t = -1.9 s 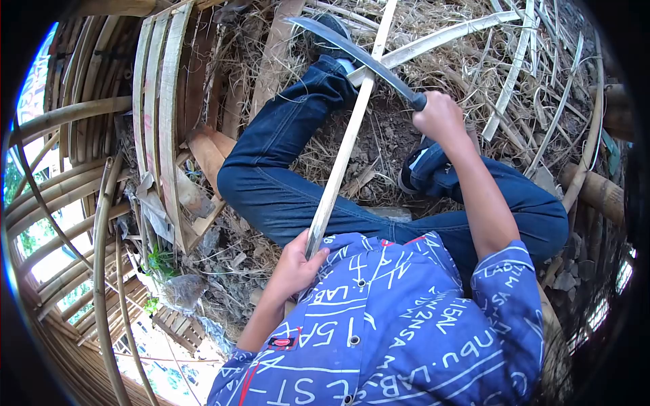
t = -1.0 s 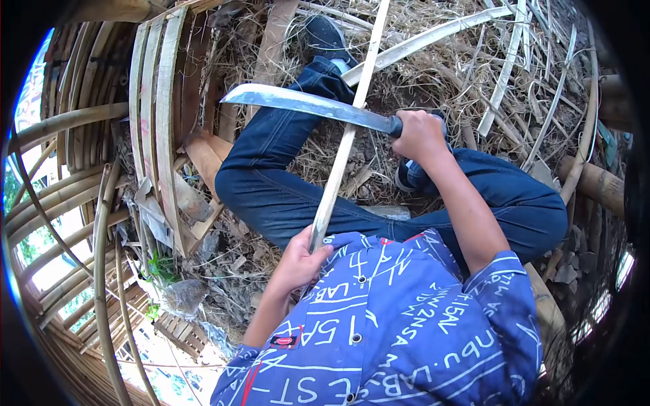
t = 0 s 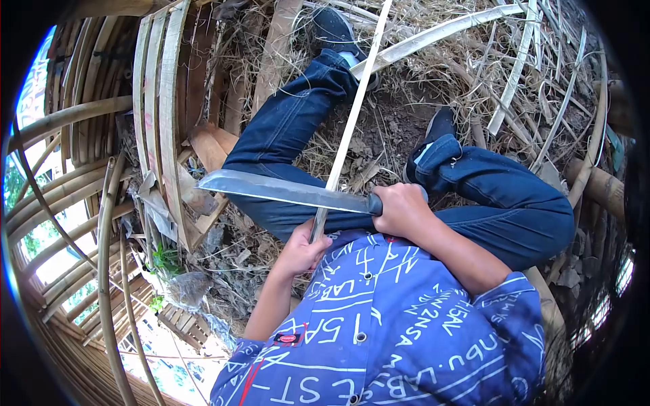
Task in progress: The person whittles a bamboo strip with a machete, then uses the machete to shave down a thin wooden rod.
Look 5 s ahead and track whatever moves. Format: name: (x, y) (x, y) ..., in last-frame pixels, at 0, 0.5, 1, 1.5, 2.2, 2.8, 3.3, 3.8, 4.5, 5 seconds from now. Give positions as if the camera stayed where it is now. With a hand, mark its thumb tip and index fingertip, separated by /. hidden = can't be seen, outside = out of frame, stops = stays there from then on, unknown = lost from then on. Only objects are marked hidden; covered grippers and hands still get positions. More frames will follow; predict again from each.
machete: (303, 195) (321, 125) (313, 124) (369, 46) (298, 177) (349, 67) (302, 187) (324, 110) (348, 51) (300, 170)
long thin bamboo strip: (353, 117) (355, 110) (346, 106) (353, 120) (354, 110) (355, 119) (352, 115) (350, 132) (353, 123) (347, 118)
left hand: (333, 236)/(321, 232) (333, 242)/(320, 239) (326, 241)/(313, 239) (328, 257)/(316, 252) (330, 227)/(318, 220) (331, 243)/(322, 235) (333, 241)/(329, 231) (333, 249)/(331, 225) (330, 254)/(328, 238) (335, 249)/(321, 245)
right hand: (380, 210)/(382, 199) (395, 144)/(399, 134) (388, 136)/(393, 126) (431, 95)/(434, 88) (380, 198)/(380, 187) (415, 114)/(419, 108) (383, 201)/(384, 186) (401, 126)/(404, 117) (411, 107)/(411, 98) (382, 175)/(386, 162)

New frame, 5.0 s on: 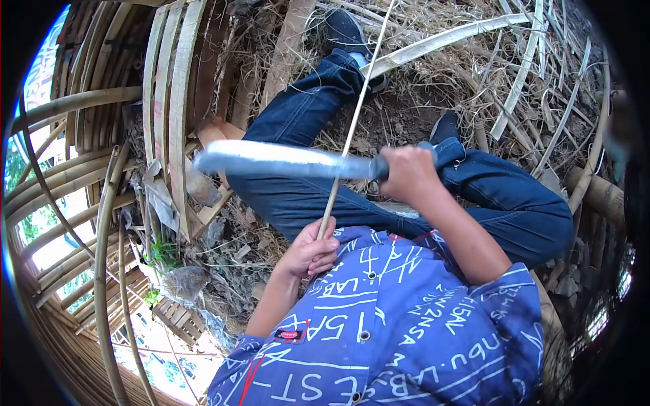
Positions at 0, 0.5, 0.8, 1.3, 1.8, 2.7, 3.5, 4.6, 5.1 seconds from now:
machete: (307, 163) (324, 79) (355, 34) (292, 198) (373, 48) (314, 140) (376, 46) (365, 40) (422, 30)
long thin bamboo strip: (356, 114) (343, 112) (361, 113) (356, 119) (357, 118) (354, 116) (357, 123) (356, 118) (354, 124)
left hand: (339, 242)/(325, 237) (326, 241)/(313, 238) (336, 249)/(323, 246) (332, 244)/(321, 240) (329, 253)/(319, 248) (332, 248)/(320, 242) (326, 262)/(315, 257) (332, 260)/(318, 254) (320, 266)/(306, 260)
right hand: (388, 171)/(392, 159) (395, 100)/(396, 92) (420, 69)/(425, 62) (377, 213)/(376, 198) (431, 99)/(434, 94) (394, 162)/(395, 151) (440, 88)/(439, 82) (433, 79)/(437, 72) (461, 77)/(466, 75)

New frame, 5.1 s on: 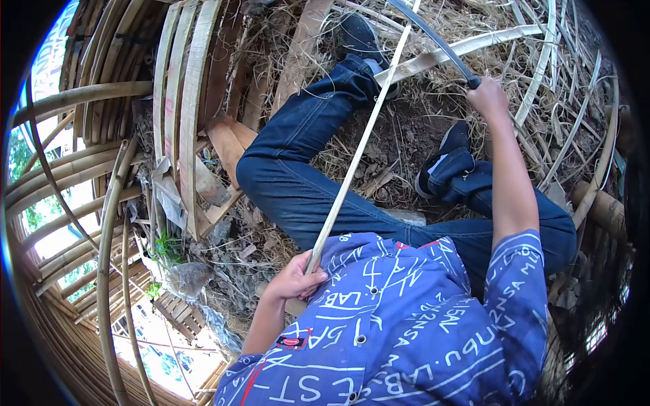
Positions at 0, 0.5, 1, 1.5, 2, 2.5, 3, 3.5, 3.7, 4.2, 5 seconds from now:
machete: (437, 39) (359, 88) (407, 37) (474, 36) (539, 41) (572, 84) (593, 117) (452, 153) (369, 123) (336, 164) (419, 86)
long thin bamboo strip: (367, 132) (368, 127) (360, 135) (375, 133) (375, 132) (382, 148) (303, 73) (416, 70) (423, 81) (447, 89) (451, 92)
left hand: (327, 272)/(313, 265) (327, 270)/(313, 262) (309, 285)/(299, 277) (259, 306)/(247, 296) (219, 308)/(207, 295) (202, 334)/(193, 325) (214, 280)/(200, 271) (320, 220)/(306, 213) (341, 210)/(328, 202) (385, 230)/(378, 221) (389, 218)/(382, 224)
right hand: (474, 88)/(479, 86) (430, 124)/(429, 115) (461, 89)/(463, 83) (508, 87)/(518, 88) (565, 88)/(572, 90) (579, 115)/(584, 117) (584, 133)/(584, 142) (448, 181)/(450, 182) (403, 199)/(406, 194) (398, 211)/(404, 198) (448, 158)/(455, 156)

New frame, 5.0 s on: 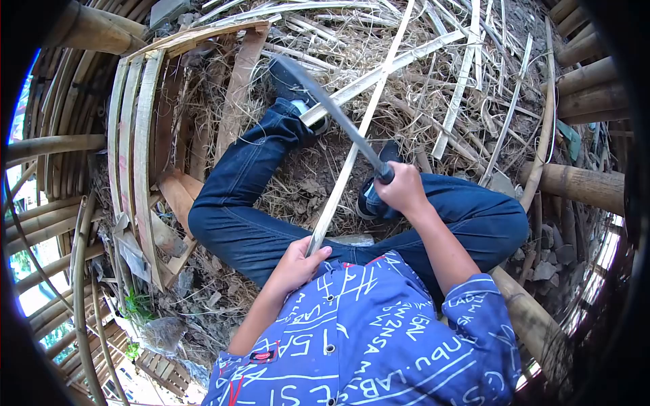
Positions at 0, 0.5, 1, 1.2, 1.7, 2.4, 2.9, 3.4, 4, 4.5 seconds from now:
machete: (340, 119) (304, 176) (304, 169) (283, 210) (335, 123) (296, 175) (333, 100) (393, 61) (284, 168) (283, 220)
long thin bamboo strip: (368, 119) (364, 129) (359, 133) (357, 135) (354, 150) (345, 143) (344, 148) (346, 163) (352, 138) (350, 149)
left hand: (329, 242)/(325, 249) (328, 245)/(324, 240) (327, 239)/(320, 238) (329, 236)/(324, 227) (325, 250)/(314, 249) (316, 245)/(309, 243) (315, 254)/(306, 256) (301, 282)/(293, 279) (319, 247)/(312, 244) (322, 247)/(316, 231)
right hand: (377, 178)/(383, 175) (375, 203)/(379, 195) (367, 210)/(371, 203) (353, 235)/(358, 227) (395, 161)/(399, 157) (367, 200)/(371, 194) (392, 134)/(397, 128) (416, 107)/(424, 105) (354, 211)/(354, 203) (355, 233)/(361, 223)

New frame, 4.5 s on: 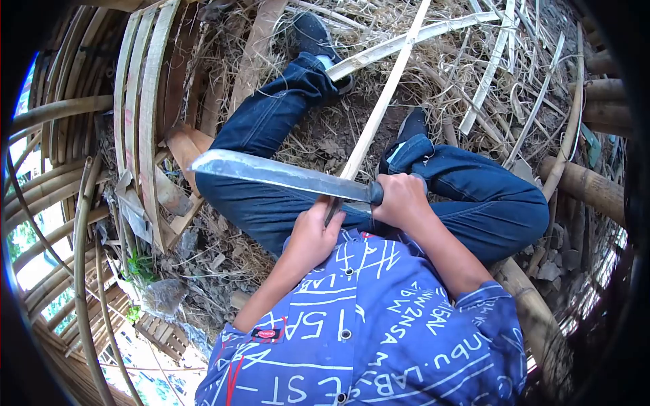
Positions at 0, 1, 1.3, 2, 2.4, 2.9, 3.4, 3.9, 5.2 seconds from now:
machete: (300, 179) (303, 194) (319, 150) (384, 62) (290, 165) (359, 68) (293, 189) (341, 96) (416, 48)
long thin bamboo strip: (381, 107) (383, 108) (378, 111) (370, 104) (371, 98) (375, 103) (372, 103) (376, 101) (368, 100)
left hand: (341, 211)/(336, 193) (349, 227)/(342, 206) (346, 232)/(334, 218) (331, 235)/(322, 220) (339, 226)/(324, 224) (344, 224)/(336, 218) (348, 219)/(342, 204) (342, 222)/(334, 221) (274, 243)/(263, 245)
right hand: (377, 199)/(384, 190) (382, 211)/(389, 199) (395, 182)/(402, 172) (422, 122)/(424, 119) (369, 204)/(374, 197) (417, 122)/(421, 118) (373, 211)/(381, 202) (407, 157)/(411, 151) (454, 94)/(459, 93)

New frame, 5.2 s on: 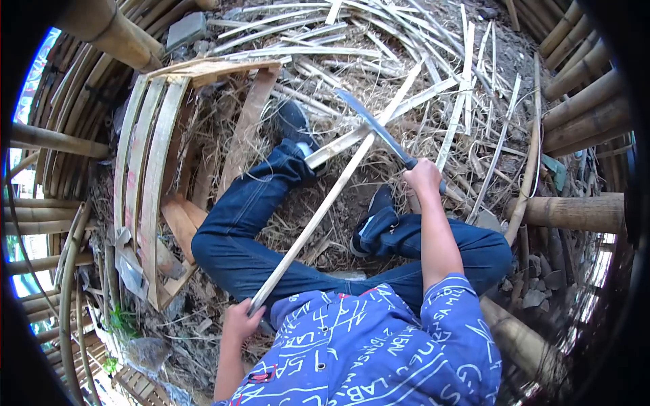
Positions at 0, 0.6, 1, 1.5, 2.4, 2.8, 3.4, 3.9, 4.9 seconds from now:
machete: (381, 131) (455, 115) (417, 116) (373, 121) (430, 37) (332, 120) (317, 122) (322, 144) (418, 91)
long thin bamboo strip: (340, 183) (325, 177) (329, 179) (360, 130) (365, 135) (332, 95) (346, 142) (351, 124) (380, 170)
left hand: (264, 307)/(254, 309) (245, 305)/(219, 283) (313, 214)/(292, 211) (319, 214)/(308, 223) (317, 237)/(302, 246) (293, 206)/(284, 216) (308, 211)/(314, 227) (312, 204)/(318, 217) (320, 239)/(316, 247)
right hand: (414, 168)/(419, 166) (501, 150)/(504, 148) (481, 140)/(481, 130) (451, 152)/(452, 144) (473, 104)/(479, 103) (427, 149)/(430, 138) (412, 157)/(419, 145) (406, 167)/(411, 155) (468, 134)/(470, 127)

